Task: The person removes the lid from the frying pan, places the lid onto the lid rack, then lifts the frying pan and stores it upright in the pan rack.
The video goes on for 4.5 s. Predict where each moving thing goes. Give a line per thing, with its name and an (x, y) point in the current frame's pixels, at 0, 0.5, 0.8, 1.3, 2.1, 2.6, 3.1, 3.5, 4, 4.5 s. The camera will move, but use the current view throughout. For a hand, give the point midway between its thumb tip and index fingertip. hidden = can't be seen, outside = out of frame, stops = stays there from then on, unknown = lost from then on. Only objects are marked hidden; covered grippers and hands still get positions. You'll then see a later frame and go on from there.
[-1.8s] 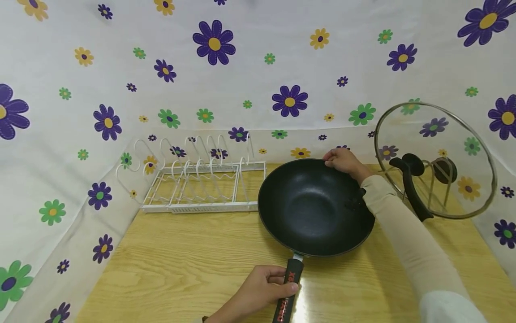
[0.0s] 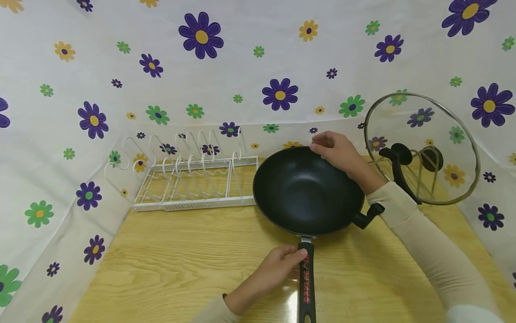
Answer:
left hand: (296, 246) (302, 243) (305, 241) (307, 246) (309, 244) (309, 246) stops
right hand: (301, 145) (314, 178) (325, 199) (328, 227) (306, 276) (291, 282) (287, 275) (287, 272) stops

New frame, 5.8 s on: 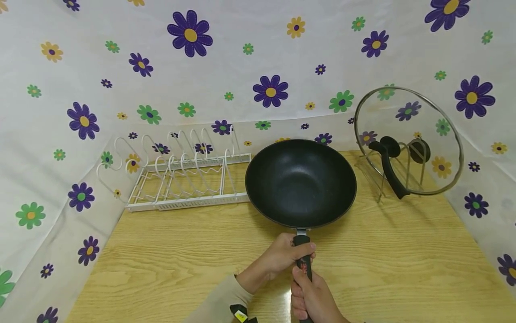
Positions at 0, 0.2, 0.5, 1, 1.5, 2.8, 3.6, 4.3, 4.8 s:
black frying pan: (301, 186) (301, 182) (300, 180) (299, 174) (296, 167) (264, 141) (233, 122) (213, 114) (200, 108)
left hand: (303, 245) (304, 244) (305, 242) (305, 240) (304, 236) (282, 219) (258, 206) (246, 202) (237, 198)
right hand: (282, 265) (283, 265) (284, 264) (286, 264) (283, 261) (259, 249) (241, 240) (230, 236) (221, 229)

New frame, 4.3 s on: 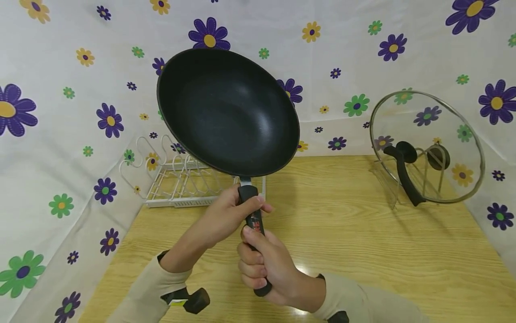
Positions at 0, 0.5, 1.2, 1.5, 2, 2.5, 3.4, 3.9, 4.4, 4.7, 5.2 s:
black frying pan: (229, 116) (217, 110) (205, 100) (202, 97) (197, 95) (193, 93) (194, 95) (196, 95) (195, 98) (196, 100) (203, 105)
left hand: (258, 201) (249, 197) (236, 190) (232, 188) (225, 186) (220, 185) (214, 180) stops
right hand: (241, 233) (233, 225) (223, 216) (220, 214) (216, 212) (211, 212) (205, 207) stops

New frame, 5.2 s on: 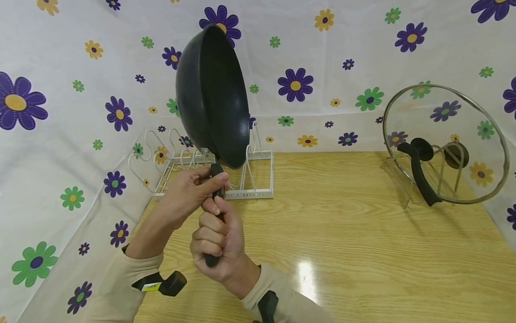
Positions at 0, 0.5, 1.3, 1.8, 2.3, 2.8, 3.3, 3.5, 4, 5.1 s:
black frying pan: (213, 100) (217, 103) (223, 106) (224, 108) (227, 110) (228, 113) (229, 114) (230, 116) (231, 118) (235, 123)
left hand: (221, 180) (223, 181) (226, 182) (227, 182) (229, 181) (231, 183) (233, 183) stops

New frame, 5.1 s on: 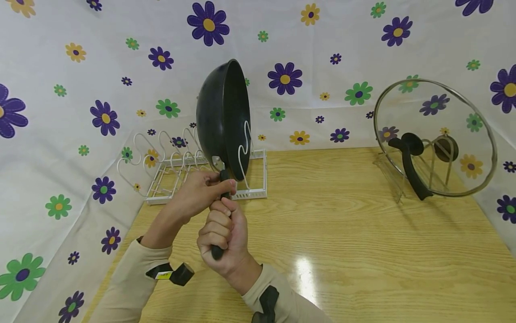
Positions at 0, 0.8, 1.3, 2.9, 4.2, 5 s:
black frying pan: (223, 123) (225, 125) (226, 127) (227, 130) (227, 134) (228, 136)
left hand: (226, 186) (228, 187) (229, 187) (231, 191) (233, 193) (231, 195)

